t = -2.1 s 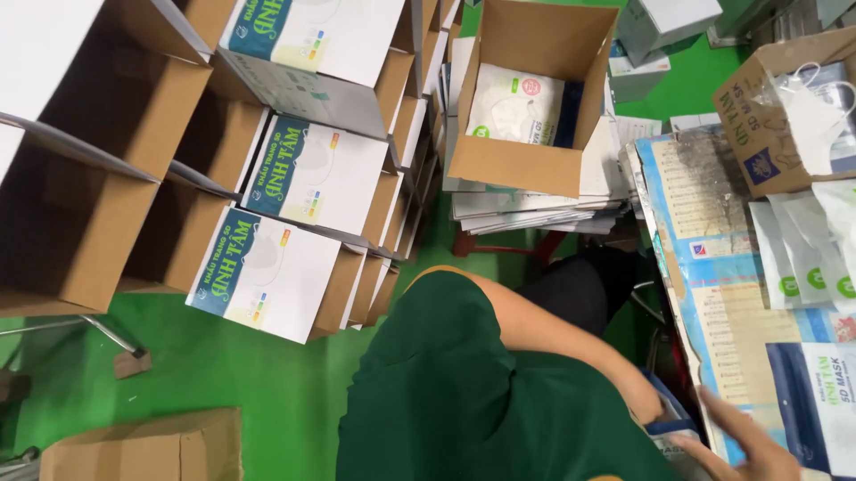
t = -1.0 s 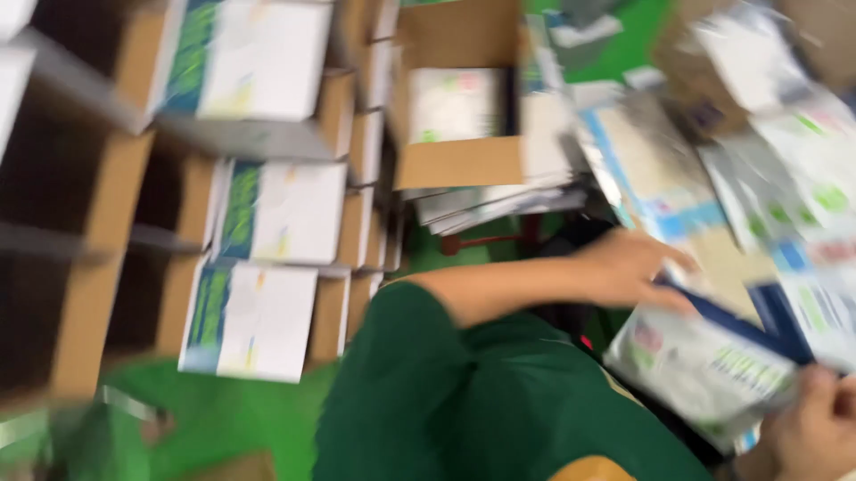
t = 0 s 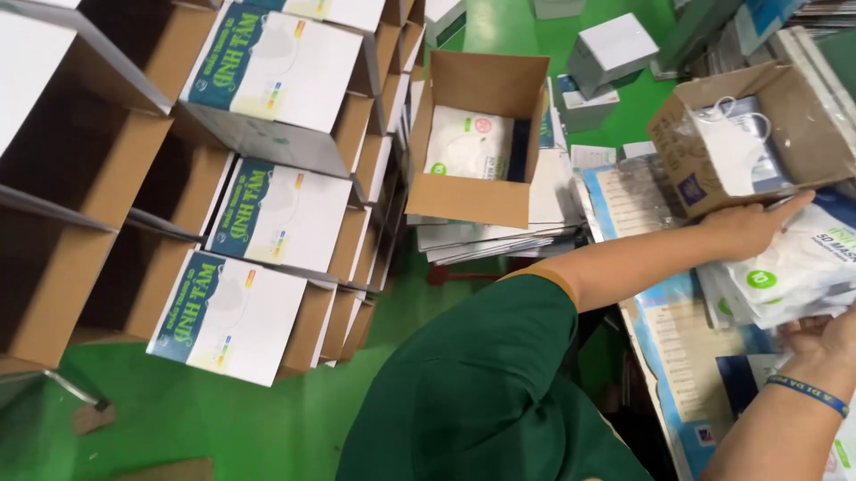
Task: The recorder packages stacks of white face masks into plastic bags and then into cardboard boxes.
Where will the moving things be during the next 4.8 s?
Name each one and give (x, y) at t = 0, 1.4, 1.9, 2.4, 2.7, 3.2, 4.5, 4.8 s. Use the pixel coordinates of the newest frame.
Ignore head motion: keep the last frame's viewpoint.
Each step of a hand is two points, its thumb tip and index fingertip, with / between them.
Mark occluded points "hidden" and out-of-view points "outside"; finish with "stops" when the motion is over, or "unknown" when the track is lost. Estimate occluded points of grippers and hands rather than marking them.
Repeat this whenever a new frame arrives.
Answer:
stack of filled mask pouches: (776, 283) (739, 308) (732, 328) (644, 310) (442, 131) (465, 147) hidden hidden
white printed cardboard box: (479, 140) (479, 140) (479, 140) (479, 140) (479, 140) (479, 140) (457, 145) (468, 137)
left hand: (777, 229)/(810, 196) (727, 311)/(775, 221) (692, 365)/(722, 276) (581, 287)/(598, 271) (431, 103)/(443, 96) (469, 138)/(484, 123) (434, 192)/(452, 155) (452, 182)/(433, 94)
right hand: outside/(810, 279) (749, 348)/(766, 331) (705, 371)/(727, 348) (694, 402)/(682, 340) (574, 412)/(569, 376) (571, 406)/(569, 384) (520, 125)/(494, 128) (498, 97)/(525, 63)

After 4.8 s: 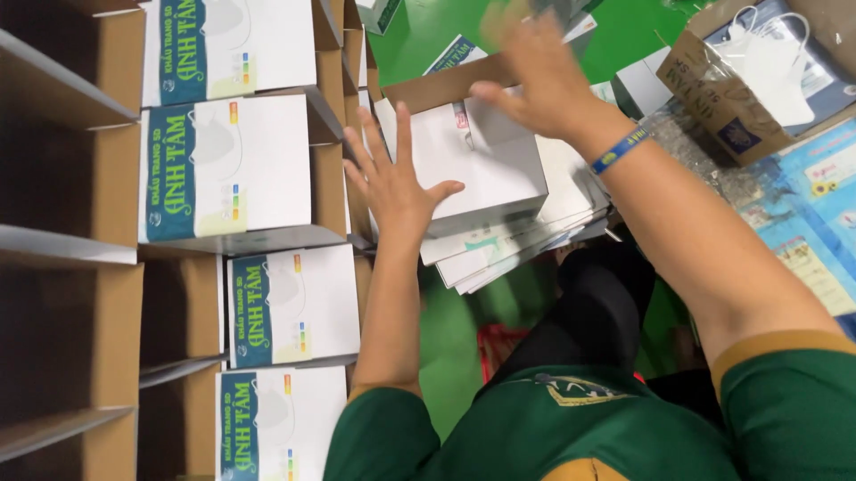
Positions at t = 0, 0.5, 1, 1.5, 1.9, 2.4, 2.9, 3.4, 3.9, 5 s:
white printed cardboard box: (465, 150) (466, 168) (477, 181) (461, 167) (453, 167) (442, 179) (445, 175) (441, 183) (444, 183) (471, 157)
red tape dispenser: hidden (452, 85) (491, 67) (492, 132) (490, 132) (470, 147) (448, 160) (459, 159) (635, 134) (461, 79)
left hand: (463, 194)/(403, 108) (433, 181)/(423, 154) (447, 186)/(442, 157) (422, 154)/(430, 136) (411, 116)/(436, 138) (366, 133)/(380, 142) (385, 153)/(374, 151) (372, 153)/(350, 120) (370, 171)/(349, 134) (411, 163)/(394, 127)
right hand: (484, 86)/(504, 25) (495, 88)/(491, 80) (516, 64)/(528, 63) (513, 105)/(541, 103) (504, 119)/(528, 118) (480, 129)/(522, 122) (438, 140)/(496, 118) (449, 138)/(510, 123) (638, 114)/(670, 103) (493, 81)/(500, 72)

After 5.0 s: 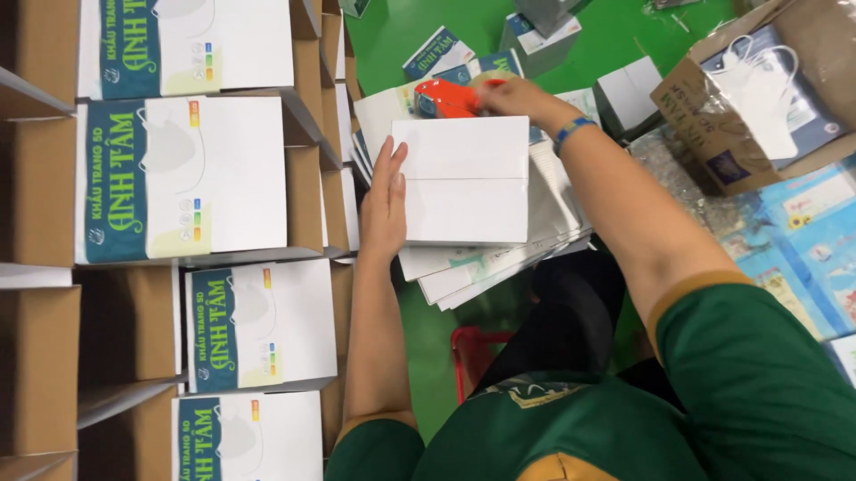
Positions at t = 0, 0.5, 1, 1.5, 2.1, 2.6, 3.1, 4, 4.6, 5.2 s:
white printed cardboard box: (461, 180) (494, 203) hidden hidden hidden hidden hidden hidden hidden hidden
red tape dispenser: (455, 98) (465, 69) stops
white printed cardboard box: (185, 180) (185, 180) (185, 180) (351, 242) (456, 182) (406, 140) stops
stack of white face masks: hidden hidden hidden hidden hidden hidden outside (750, 339) (687, 327) (708, 372)
left hand: (397, 178)/(383, 140) (425, 204)/(405, 166) (348, 93)/(301, 57) (344, 217)/(347, 176) (528, 316)/(544, 276) (549, 222)/(540, 152) outside (731, 342)/(819, 261) (661, 326)/(697, 310) (676, 357)/(688, 333)
right hand: (481, 101)/(489, 92) (551, 229)/(532, 208) (835, 195)/(816, 135) (546, 211)/(571, 128) (504, 130)/(507, 68) (758, 367)/(737, 329) (811, 451)/(805, 427) (736, 351)/(749, 329) (673, 338)/(703, 328) (692, 399)/(703, 368)

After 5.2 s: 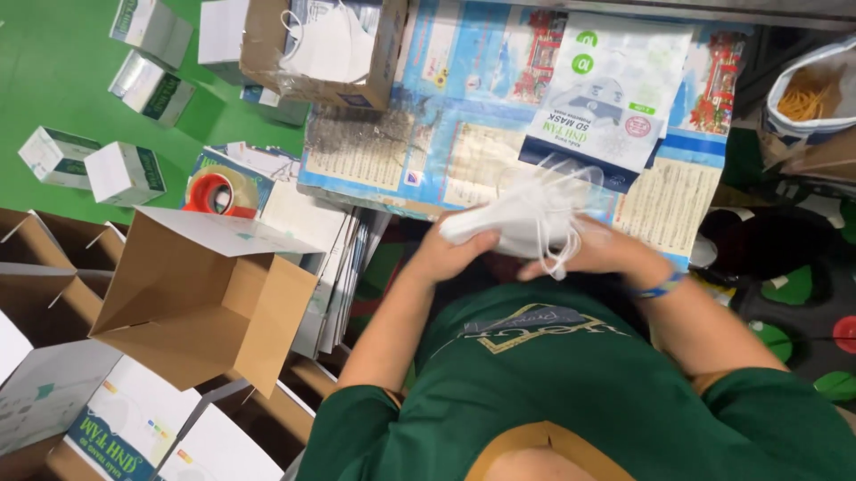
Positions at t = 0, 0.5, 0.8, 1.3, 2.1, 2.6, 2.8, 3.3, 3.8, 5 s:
stack of white face masks: (524, 220) (569, 227) (580, 228) (537, 190) hidden hidden hidden hidden hidden hidden
white and navy mask pouch: (609, 100) (609, 100) (608, 84) (658, 144) (576, 220) (554, 214) (545, 173) (437, 69) stops
stack of white face masks: hidden hidden hidden hidden hidden hidden hidden outside outside (552, 187)
left hand: (488, 240)/(490, 208) (565, 216)/(571, 148) (573, 215)/(578, 150) (533, 183)/(541, 160) (561, 240)/(573, 208) (527, 209)/(506, 169) (519, 147)/(513, 141) outside outside (543, 187)/(542, 139)
right hand: (535, 250)/(522, 219) (587, 155)/(596, 151) (574, 136)/(569, 119) (584, 153)/(576, 131) (538, 287)/(515, 237) (556, 193)/(555, 186) (563, 148)/(563, 136) (573, 163)/(569, 160) (574, 135)/(567, 136) (558, 200)/(555, 153)

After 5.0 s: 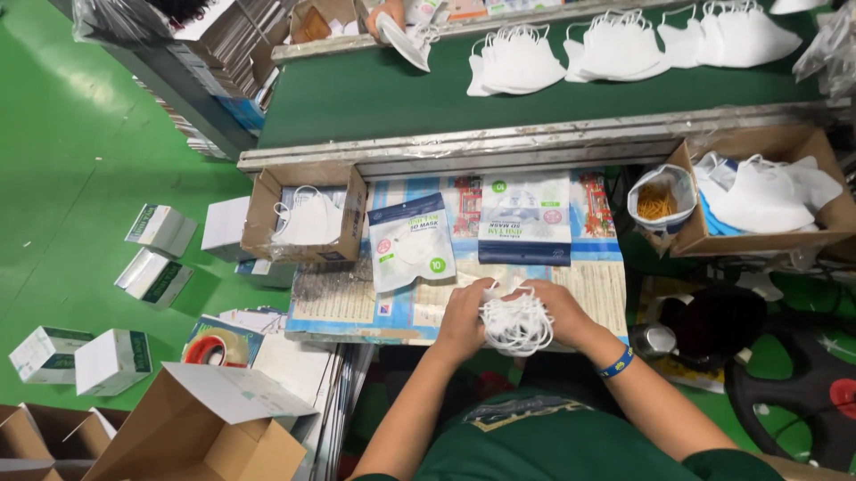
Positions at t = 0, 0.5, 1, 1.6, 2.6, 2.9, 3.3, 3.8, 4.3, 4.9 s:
stack of white face masks: (515, 321) (518, 327) (511, 319) (552, 315) (525, 315) (530, 316) (487, 282) (452, 296) hidden hidden
white and navy mask pouch: (524, 220) (524, 220) (524, 220) (524, 220) (522, 218) (523, 220) (515, 242) (529, 288) (529, 374) (514, 410)
left hand: (503, 320)/(492, 282) (505, 315)/(497, 287) (506, 320)/(499, 300) (494, 344)/(473, 278) (522, 310)/(516, 257) (525, 311)/(524, 261) (478, 283)/(480, 270) (473, 301)/(478, 293) (507, 417)/(517, 413) (460, 430)/(452, 415)
right hand: (516, 329)/(504, 292) (517, 321)/(506, 288) (513, 325)/(505, 293) (540, 331)/(534, 309) (525, 253)/(528, 250) (504, 246)/(496, 232) (505, 248)/(499, 241) (474, 333)/(465, 301) (495, 467)/(460, 442) (503, 396)/(493, 382)

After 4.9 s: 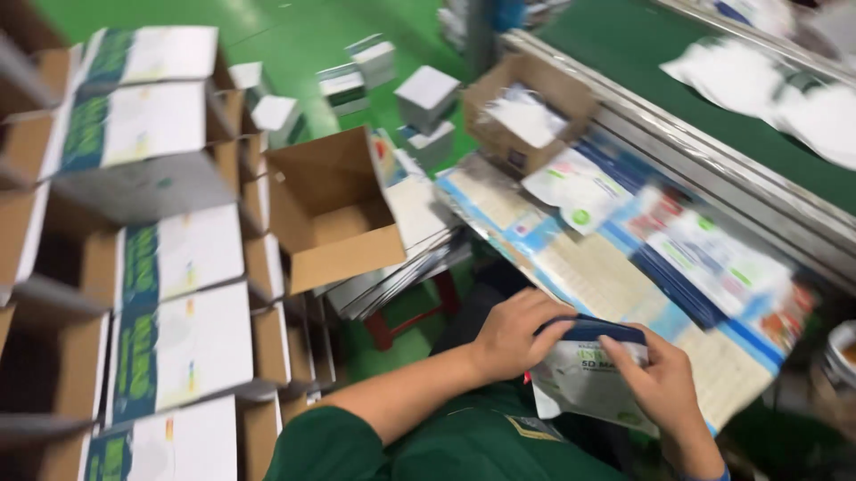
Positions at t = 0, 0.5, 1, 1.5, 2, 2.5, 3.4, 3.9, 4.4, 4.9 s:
white and navy mask pouch: (593, 371) (620, 364) (593, 186) (586, 200) stops
stack of white face masks: (722, 73) (722, 73) (722, 73) (739, 75) (754, 77) (680, 302) (628, 350) (638, 355) (621, 354) (629, 292)
white and navy mask pouch: (709, 265) (709, 265) (709, 265) (709, 265) (709, 265) (709, 265) (709, 265) (709, 265) (697, 276) (688, 282)
left hand: (569, 330)/(572, 315) (618, 317)/(616, 307) (645, 155)/(645, 142) (716, 90)/(692, 60) (724, 67)/(725, 29) (641, 320)/(665, 232) (596, 346)/(614, 303) (621, 346)/(650, 310) (615, 349)/(644, 311) (621, 286)/(626, 278)
right hand: (599, 352)/(595, 338) (676, 343)/(673, 338) (686, 274)/(696, 259) (623, 304)/(621, 300) (746, 288)/(725, 276) (653, 330)/(673, 288) (585, 384)/(592, 361) (665, 320)/(666, 312) (662, 286)/(661, 269) (672, 284)/(671, 273)

